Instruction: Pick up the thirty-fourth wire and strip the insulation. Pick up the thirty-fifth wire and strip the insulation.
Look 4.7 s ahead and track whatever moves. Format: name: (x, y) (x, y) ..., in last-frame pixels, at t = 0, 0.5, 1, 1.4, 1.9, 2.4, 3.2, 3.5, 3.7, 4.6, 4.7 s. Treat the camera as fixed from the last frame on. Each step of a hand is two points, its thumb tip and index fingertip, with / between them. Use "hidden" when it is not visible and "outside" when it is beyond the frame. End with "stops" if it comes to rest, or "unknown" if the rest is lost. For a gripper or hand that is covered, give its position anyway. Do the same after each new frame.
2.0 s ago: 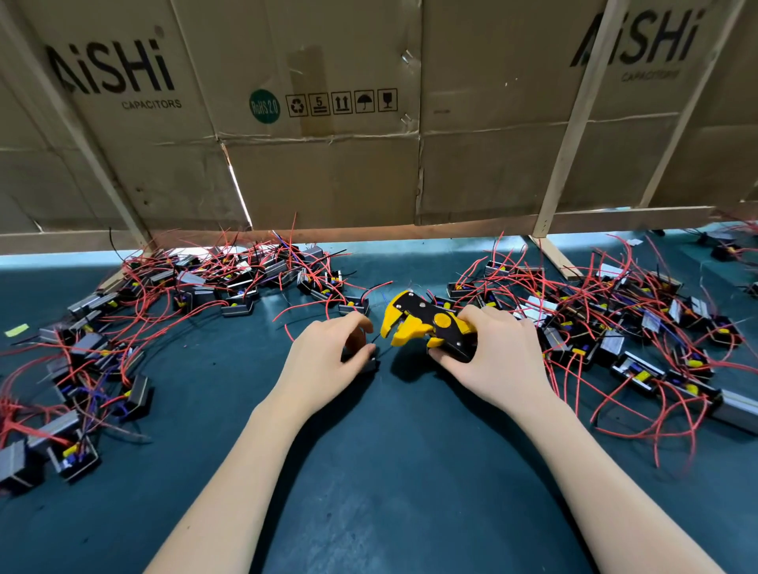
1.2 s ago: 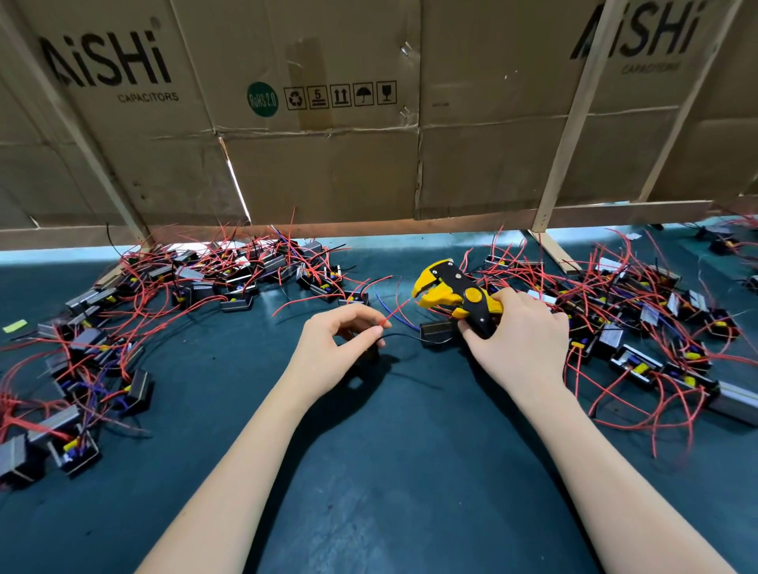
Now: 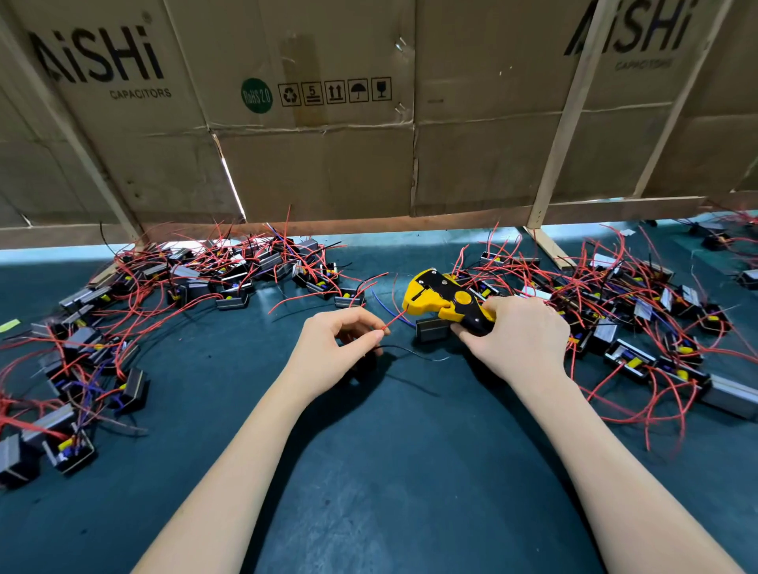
yellow and black wire stripper: (449, 298) (447, 301) (451, 297) (447, 299) (447, 296) (447, 299) (482, 265) (474, 264) (440, 299) (452, 287) (427, 285)
small black module with red wires: (360, 347) (342, 335) (350, 348) (353, 348) (353, 346) (350, 343) (403, 325) (403, 325) (399, 321) hidden hidden
small black module with long red wires: (231, 301) (231, 301) (231, 301) (231, 301) (231, 301) (231, 301) (231, 301) (231, 301) (230, 303) (317, 329) (329, 347)
left hand: (377, 334)/(385, 334) (366, 329)/(368, 327) (364, 320)/(376, 329) (370, 320)/(370, 350) (372, 320)/(367, 353) (374, 326)/(376, 347) (324, 320)/(342, 269) (249, 321)/(229, 298) (245, 317)/(220, 298) (312, 320)/(308, 329) (323, 336)/(317, 344)
right hand: (454, 324)/(486, 325) (458, 323)/(485, 310) (460, 323)/(489, 310) (459, 326)/(485, 311) (452, 321)/(483, 313) (449, 321)/(490, 332) (474, 288)/(505, 289) (457, 288)/(482, 287) (403, 331)/(418, 336) (402, 306)/(398, 314) (390, 312)/(389, 319)

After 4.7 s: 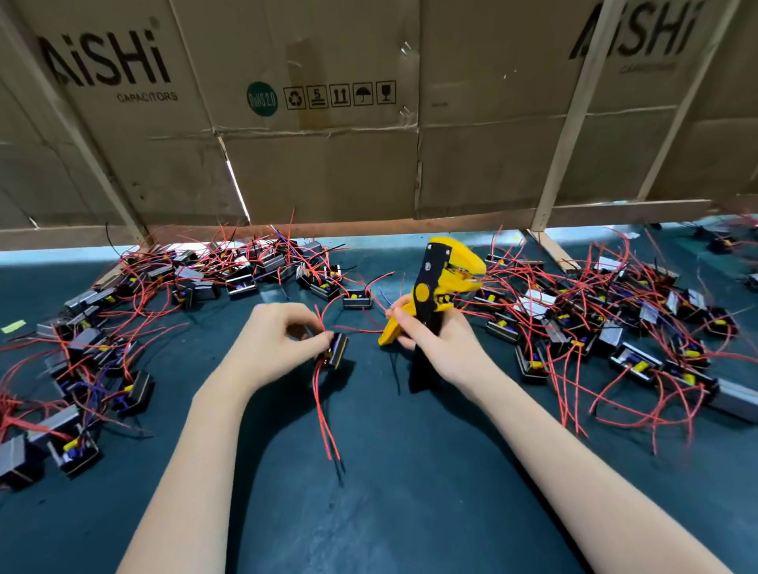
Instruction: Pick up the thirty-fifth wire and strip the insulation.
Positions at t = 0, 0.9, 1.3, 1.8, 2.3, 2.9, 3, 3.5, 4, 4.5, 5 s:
yellow and black wire stripper: (431, 288) (446, 287) (441, 290) (458, 291) (448, 299) (443, 300) (441, 303) (453, 301) (450, 308) (444, 312) (443, 315)
small black module with long red wires: (333, 349) (369, 358) (366, 359) (373, 353) (378, 343) (379, 363) (379, 364) (373, 356) (373, 358) (381, 372) (387, 381)
left hand: (326, 338)/(321, 346) (376, 346)/(383, 348) (375, 341)/(377, 341) (385, 333)/(386, 337) (378, 324)/(381, 329) (386, 336)/(385, 342) (386, 337)/(385, 343) (386, 337)/(388, 343) (376, 328)/(380, 333) (391, 334)/(387, 348) (405, 352)/(393, 359)
right hand: (394, 314)/(393, 321) (421, 319)/(425, 327) (424, 315)/(456, 333) (462, 316)/(507, 311) (457, 325)/(502, 315) (453, 324)/(494, 317) (449, 325)/(486, 323) (458, 324)/(497, 313) (458, 329)/(493, 314) (455, 333)/(490, 312) (454, 337)/(486, 315)

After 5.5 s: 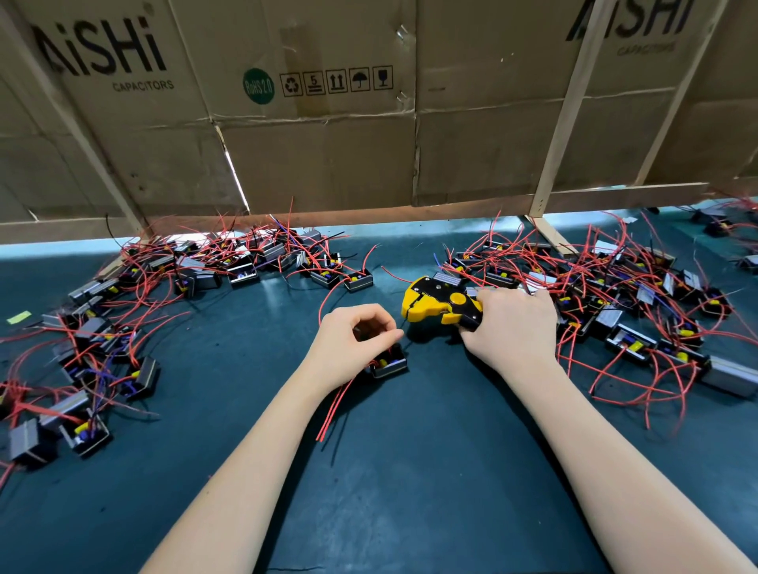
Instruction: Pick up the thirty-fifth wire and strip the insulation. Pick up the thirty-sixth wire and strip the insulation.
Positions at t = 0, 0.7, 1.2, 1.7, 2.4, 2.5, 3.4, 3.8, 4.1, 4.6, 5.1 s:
yellow and black wire stripper: (444, 303) (478, 259) (447, 315) (474, 266) (449, 287) (450, 287) (441, 290) (440, 293) (440, 297) (447, 293) (451, 289)
small black module with long red wires: (386, 362) (486, 342) hidden hidden hidden hidden hidden hidden hidden hidden hidden
small black module with red wires: (359, 281) (359, 281) (332, 306) (328, 313) (355, 339) (362, 342) (376, 357) (376, 359) (376, 361) (373, 358) (370, 350)
left hand: (400, 333)/(393, 340) (331, 302)/(314, 270) (259, 306)/(258, 302) (339, 306)/(335, 290) (360, 309)/(360, 312) (368, 311)/(369, 316) (387, 321)/(383, 328) (388, 325)/(385, 332) (388, 326)/(386, 333) (393, 334)/(391, 334) (383, 321)/(380, 325)
right hand: (458, 321)/(482, 315) (463, 278)/(496, 293) (453, 329)/(479, 305) (469, 282)/(491, 282) (451, 306)/(482, 299) (453, 307)/(485, 301) (453, 313)/(487, 298) (451, 317)/(483, 304) (448, 316)/(475, 317) (457, 314)/(485, 302) (465, 313)/(491, 297)

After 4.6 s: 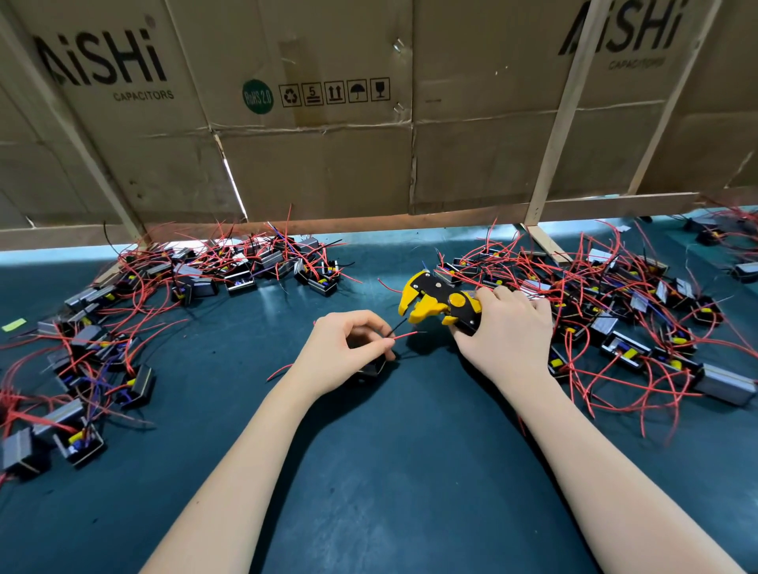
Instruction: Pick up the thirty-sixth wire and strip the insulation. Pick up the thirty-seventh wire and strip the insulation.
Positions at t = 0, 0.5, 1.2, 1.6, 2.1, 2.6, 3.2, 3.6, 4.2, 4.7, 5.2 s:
yellow and black wire stripper: (443, 301) (448, 297) (438, 303) (447, 299) (481, 264) (395, 338) (447, 295) (442, 299) (443, 299) (448, 292) (447, 294)
small black module with red wires: (370, 366) (366, 358) (370, 359) (365, 355) (442, 301) (439, 303) hidden hidden hidden hidden hidden
small black module with red wires: hidden hidden hidden hidden hidden (310, 274) (307, 276) (322, 283) (321, 282) (313, 289) (328, 283)
left hand: (390, 341)/(388, 342) (379, 328)/(377, 333) (382, 332)/(380, 336) (372, 328)/(371, 326) (352, 306)/(348, 264) (330, 305)/(318, 274) (335, 307)/(322, 281) (333, 308)/(318, 290) (327, 316)/(329, 301) (333, 322)/(342, 286) (332, 313)/(333, 303)
right hand: (453, 321)/(481, 310) (461, 320)/(487, 305) (450, 320)/(473, 319) (455, 318)/(483, 309) (475, 283)/(500, 292) (400, 351)/(423, 336) (441, 311)/(467, 317) (436, 316)/(464, 323) (436, 317)/(464, 322) (441, 312)/(466, 316) (441, 313)/(459, 313)

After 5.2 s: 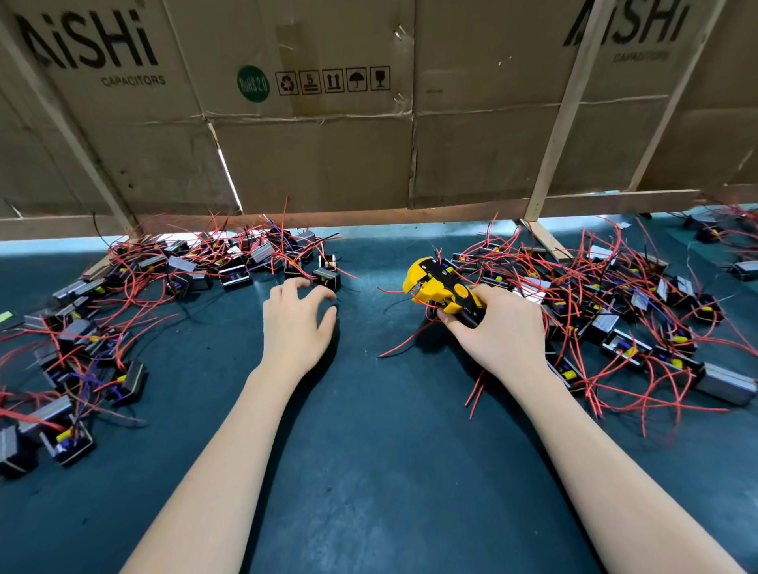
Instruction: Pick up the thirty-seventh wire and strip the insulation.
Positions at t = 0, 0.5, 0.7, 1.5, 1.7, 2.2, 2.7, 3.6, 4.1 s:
yellow and black wire stripper: (447, 290) (445, 292) (444, 291) (458, 271) (458, 272) (437, 298) (431, 296) (428, 308) (439, 300)
small black module with red wires: (326, 278) (324, 277) (326, 278) (359, 328) (354, 329) (369, 340) (374, 346) (372, 347) (369, 340)
left hand: (329, 308)/(330, 298) (342, 313)/(334, 279) (344, 312)/(331, 280) (373, 330)/(385, 320) (375, 329)/(385, 322) (376, 325)/(381, 327) (385, 332)/(378, 324) (384, 337)/(377, 326) (381, 327)/(380, 327)
right hand: (441, 310)/(459, 310) (441, 309)/(459, 307) (440, 308)/(459, 306) (461, 299)/(481, 295) (463, 299)/(483, 295) (454, 324)/(477, 304) (454, 324)/(476, 305) (443, 324)/(462, 324) (456, 323)/(474, 307)

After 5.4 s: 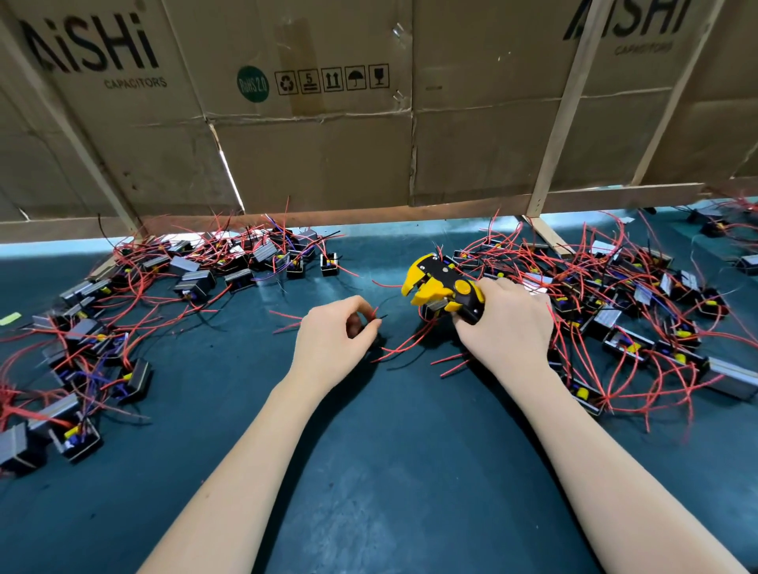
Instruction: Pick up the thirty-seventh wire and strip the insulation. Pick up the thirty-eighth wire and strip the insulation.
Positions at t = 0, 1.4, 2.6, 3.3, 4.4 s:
yellow and black wire stripper: (448, 288) (449, 285) (451, 275) (486, 262) (461, 274)
small black module with red wires: (356, 327) (404, 294) stops
left hand: (376, 323)/(376, 317) (368, 312)/(373, 305) (360, 332)/(356, 328) (341, 314)/(343, 312) (371, 299)/(368, 304)
right hand: (458, 310)/(475, 304) (456, 312)/(473, 303) (455, 293)/(476, 288) (458, 273)/(456, 289) (465, 304)/(499, 293)

